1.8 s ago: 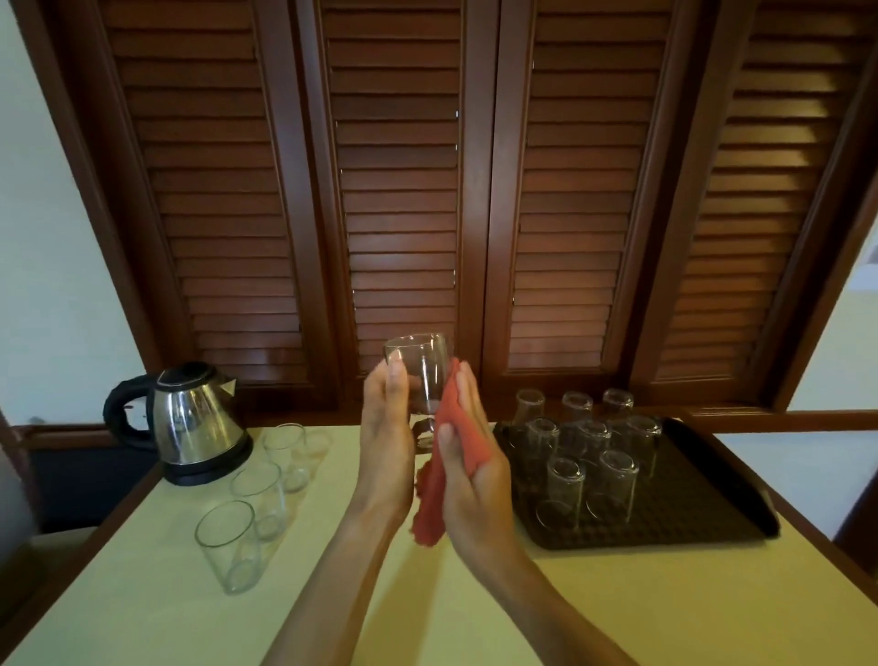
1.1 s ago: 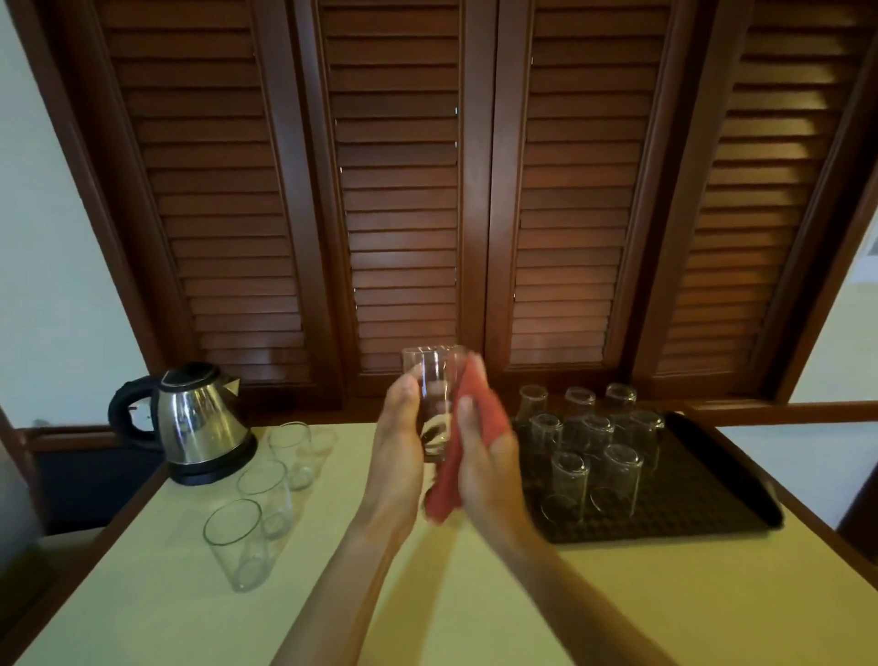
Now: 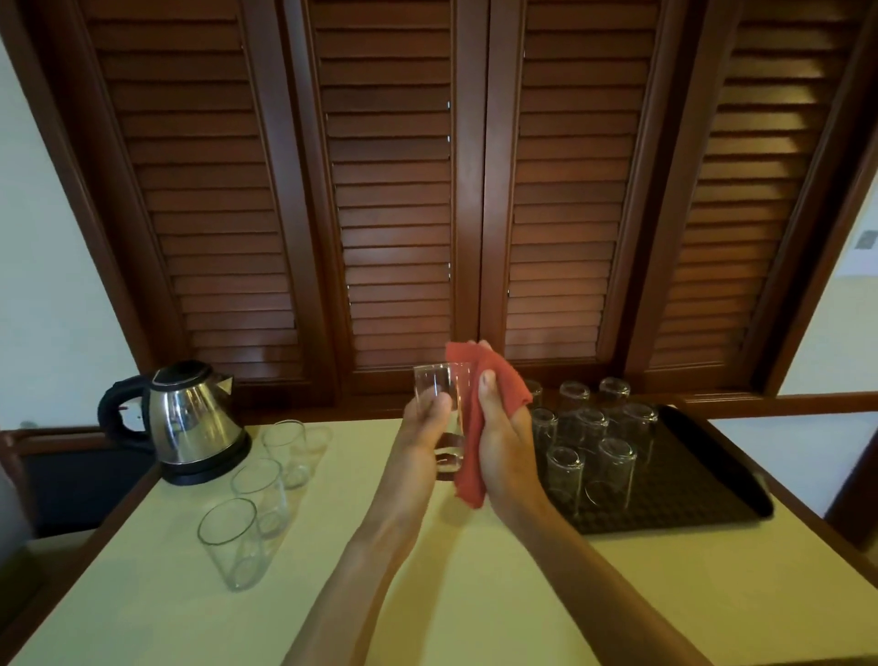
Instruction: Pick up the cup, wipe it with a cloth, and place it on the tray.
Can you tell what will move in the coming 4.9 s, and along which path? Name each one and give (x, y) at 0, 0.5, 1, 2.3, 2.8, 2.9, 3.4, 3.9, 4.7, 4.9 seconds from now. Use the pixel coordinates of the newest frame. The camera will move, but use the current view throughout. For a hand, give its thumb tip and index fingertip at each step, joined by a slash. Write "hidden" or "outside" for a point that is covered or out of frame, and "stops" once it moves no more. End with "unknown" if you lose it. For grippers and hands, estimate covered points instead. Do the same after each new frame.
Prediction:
clear drinking glass: (444, 416) (431, 388) (437, 415) (449, 407) (425, 372) (441, 390) (426, 358) (441, 400) (453, 394) (432, 361)
red cloth: (480, 409) (456, 471) (477, 420) (465, 434) (455, 435) (474, 399) (468, 404) (475, 401) (482, 394) (454, 445)
left hand: (446, 394)/(459, 383) (416, 345)/(425, 355) (443, 383)/(460, 385) (472, 436)/(425, 373) (422, 378)/(443, 374) (432, 392)/(459, 381) (411, 383)/(439, 368) (428, 400)/(457, 385) (454, 389)/(462, 374) (440, 358)/(446, 354)
right hand: (477, 378)/(462, 364) (453, 428)/(453, 388) (467, 396)/(467, 359) (515, 400)/(474, 397) (436, 437)/(448, 373) (462, 383)/(484, 328) (417, 430)/(425, 371) (463, 365)/(476, 327) (481, 377)/(469, 349) (449, 409)/(425, 398)

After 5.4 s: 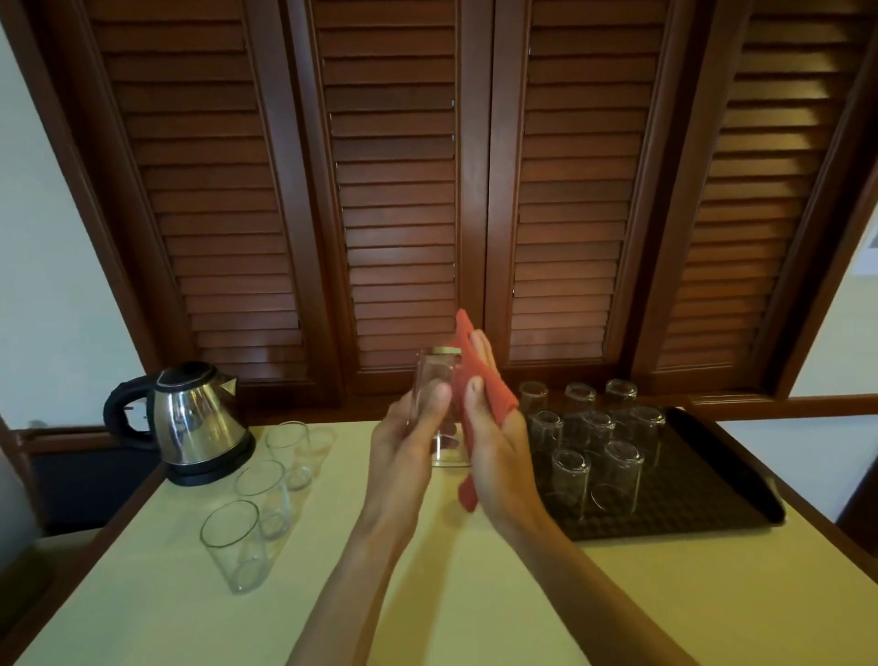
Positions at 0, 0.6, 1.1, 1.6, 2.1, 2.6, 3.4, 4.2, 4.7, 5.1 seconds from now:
clear drinking glass: (442, 405) (451, 411) (434, 384) (445, 409) (432, 393) (442, 428) (442, 442) (418, 415) (408, 403) (396, 408)
red cloth: (477, 391) (486, 419) (467, 453) (482, 425) (476, 447) (492, 447) (478, 420) (468, 451) (461, 469) (441, 439)
left hand: (450, 389)/(458, 373) (459, 395)/(452, 384) (450, 372)/(440, 356) (459, 396)/(451, 374) (439, 367)/(443, 357) (488, 469)/(461, 422) (469, 497)/(458, 439) (446, 406)/(431, 387) (434, 397)/(411, 377) (417, 386)/(422, 383)
right hand: (466, 375)/(475, 333) (484, 390)/(459, 373) (473, 405)/(455, 387) (483, 391)/(466, 361) (468, 406)/(462, 372) (508, 398)/(468, 383) (463, 406)/(433, 387) (497, 396)/(463, 384) (488, 407)/(448, 414) (419, 486)/(400, 423)

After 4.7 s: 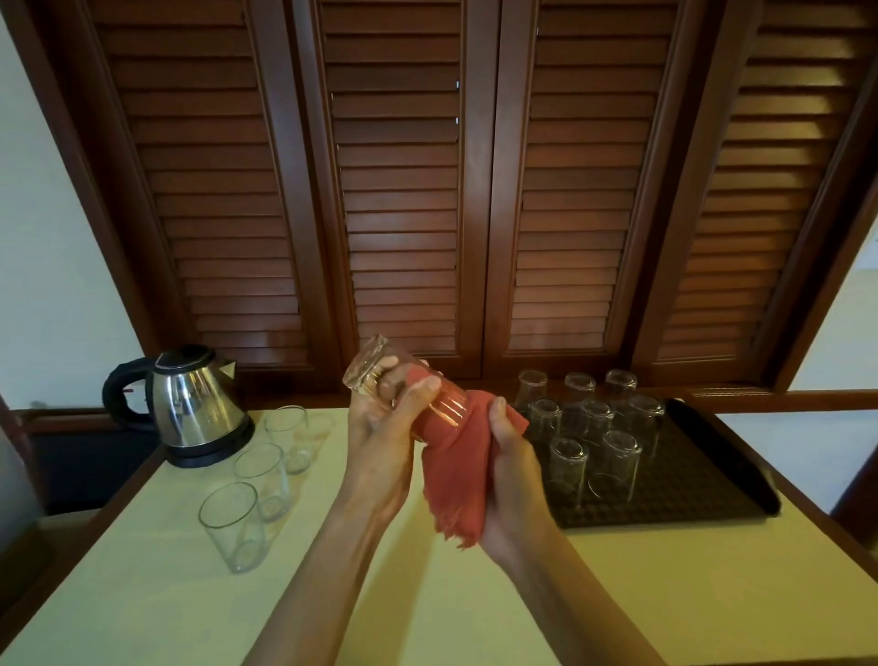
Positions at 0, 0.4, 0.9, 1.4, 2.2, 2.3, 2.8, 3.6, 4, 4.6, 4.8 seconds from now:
clear drinking glass: (407, 387) (395, 392) (433, 408) (644, 432) (683, 458) (683, 459) (675, 455) (666, 463) stops
clear drinking glass: (235, 527) (235, 527) (235, 527) (235, 527) (235, 527) (235, 527) (235, 527) (235, 527) (235, 527) (242, 518) (237, 504)
red cloth: (460, 453) (440, 423) (476, 487) (715, 546) (738, 566) (738, 567) (738, 569) (490, 517) (373, 470) (380, 536) (315, 595)
left hand: (433, 381)/(410, 361) (416, 370)/(421, 367) (461, 428)/(443, 399) (667, 457)/(640, 396) (707, 477)/(669, 435) (707, 476)/(665, 434) (704, 473)/(646, 426) (369, 502)/(370, 493) (264, 503)/(193, 481) (260, 520)/(208, 507) (255, 513)/(203, 495)
right hand: (487, 392)/(447, 399) (417, 470)/(399, 407) (488, 437)/(470, 435) (686, 531)/(675, 503) (679, 575)/(677, 524) (679, 574)/(677, 524) (674, 574)/(676, 523) (440, 524)/(458, 485) (330, 489)/(331, 466) (335, 560)/(332, 534) (296, 627)/(275, 626)

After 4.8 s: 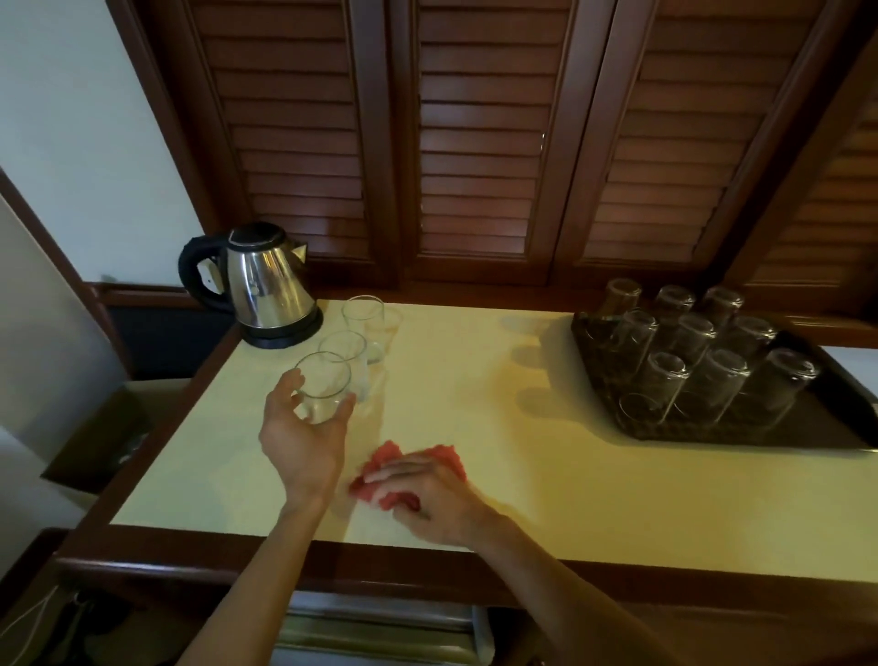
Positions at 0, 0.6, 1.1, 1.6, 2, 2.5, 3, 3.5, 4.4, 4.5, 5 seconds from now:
clear drinking glass: (324, 386) (455, 304) (455, 302) (492, 289) (498, 293) (490, 290) (471, 256) (494, 279) (498, 270) (501, 277) (499, 245)
red cloth: (407, 474) (542, 280) (520, 325) (542, 305) (544, 261) (510, 209) (508, 244) (546, 205) (556, 225) (559, 194) (538, 259)
left hand: (349, 395)/(298, 374) (461, 263)/(477, 251) (448, 262)/(479, 254) (484, 241)/(526, 240) (477, 246)/(532, 244) (460, 242)/(528, 243) (443, 223)/(522, 226) (473, 237)/(522, 231) (507, 209)/(541, 225) (496, 222)/(533, 224) (496, 205)/(536, 205)
right hand: (393, 499)/(372, 495) (517, 295)/(556, 221) (503, 315)/(510, 252) (544, 283)/(540, 232) (542, 260)/(551, 203) (522, 239)/(511, 182) (493, 274)/(486, 226) (539, 248)/(563, 183) (542, 261)/(567, 194) (556, 238)/(581, 170) (536, 283)/(552, 219)

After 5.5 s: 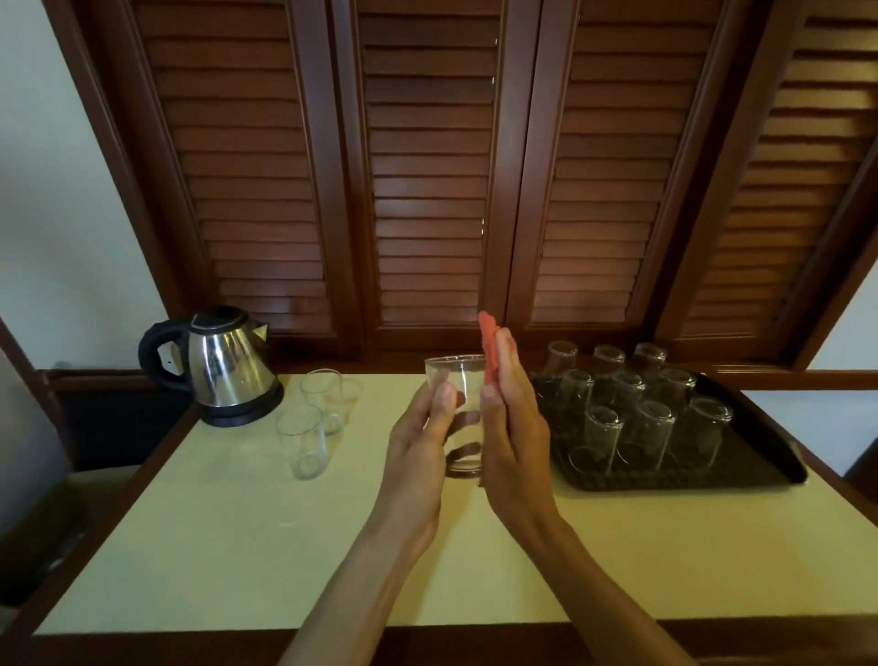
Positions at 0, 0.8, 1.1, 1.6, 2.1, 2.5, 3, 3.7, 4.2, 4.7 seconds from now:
clear drinking glass: (458, 415) (436, 378) (436, 380) (453, 407) (442, 375) (446, 378) (442, 390) (444, 380) (455, 383) (437, 374)
red cloth: (490, 357) (458, 416) (457, 430) (476, 403) (457, 451) (461, 428) (474, 429) (467, 422) (465, 407) (459, 434)
left hand: (445, 384)/(473, 366) (421, 347)/(446, 348) (403, 357)/(427, 343) (435, 377)/(441, 355) (438, 362)/(426, 329) (438, 365)/(437, 338) (467, 391)/(415, 336) (435, 361)/(440, 340) (475, 376)/(428, 332) (417, 347)/(438, 346)
right hand: (488, 386)/(501, 334) (457, 427)/(468, 368) (454, 425)/(472, 365) (480, 389)/(485, 348) (469, 410)/(457, 372) (476, 388)/(453, 361) (493, 381)/(456, 366) (467, 383)/(452, 353) (464, 419)/(447, 382) (477, 388)/(444, 372)

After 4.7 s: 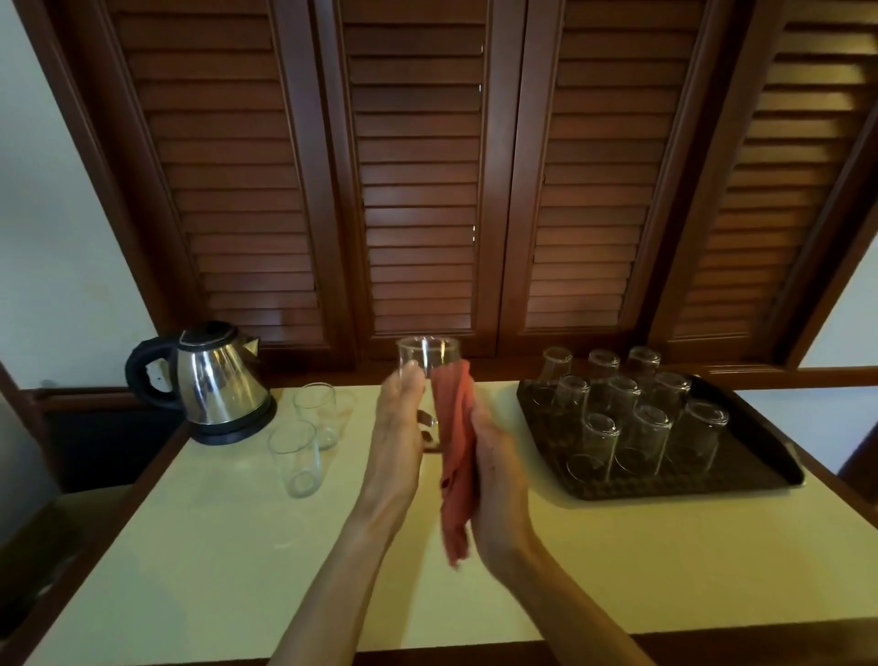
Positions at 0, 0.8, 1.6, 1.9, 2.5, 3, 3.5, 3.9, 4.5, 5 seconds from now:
clear drinking glass: (431, 390) (405, 383) (422, 355) (415, 361) (405, 377) (411, 369) (424, 384) (428, 385) (434, 387) (447, 410)
red cloth: (456, 453) (462, 433) (422, 394) (417, 397) (412, 416) (443, 449) (453, 467) (520, 420) (475, 400) (473, 371)
left hand: (410, 364)/(432, 361) (421, 404)/(377, 365) (411, 381)/(435, 360) (400, 387)/(431, 372) (418, 390)/(434, 382) (438, 380)/(434, 385) (443, 403)/(433, 384) (432, 381)/(440, 362) (427, 362)/(440, 340) (447, 383)/(461, 363)
right hand: (472, 405)/(438, 389) (457, 414)/(445, 406) (427, 432)/(417, 379) (431, 426)/(416, 374) (438, 478)/(408, 419) (414, 489)/(394, 410) (444, 497)/(416, 429) (514, 402)/(499, 413) (469, 358)/(436, 376) (478, 340)/(433, 360)

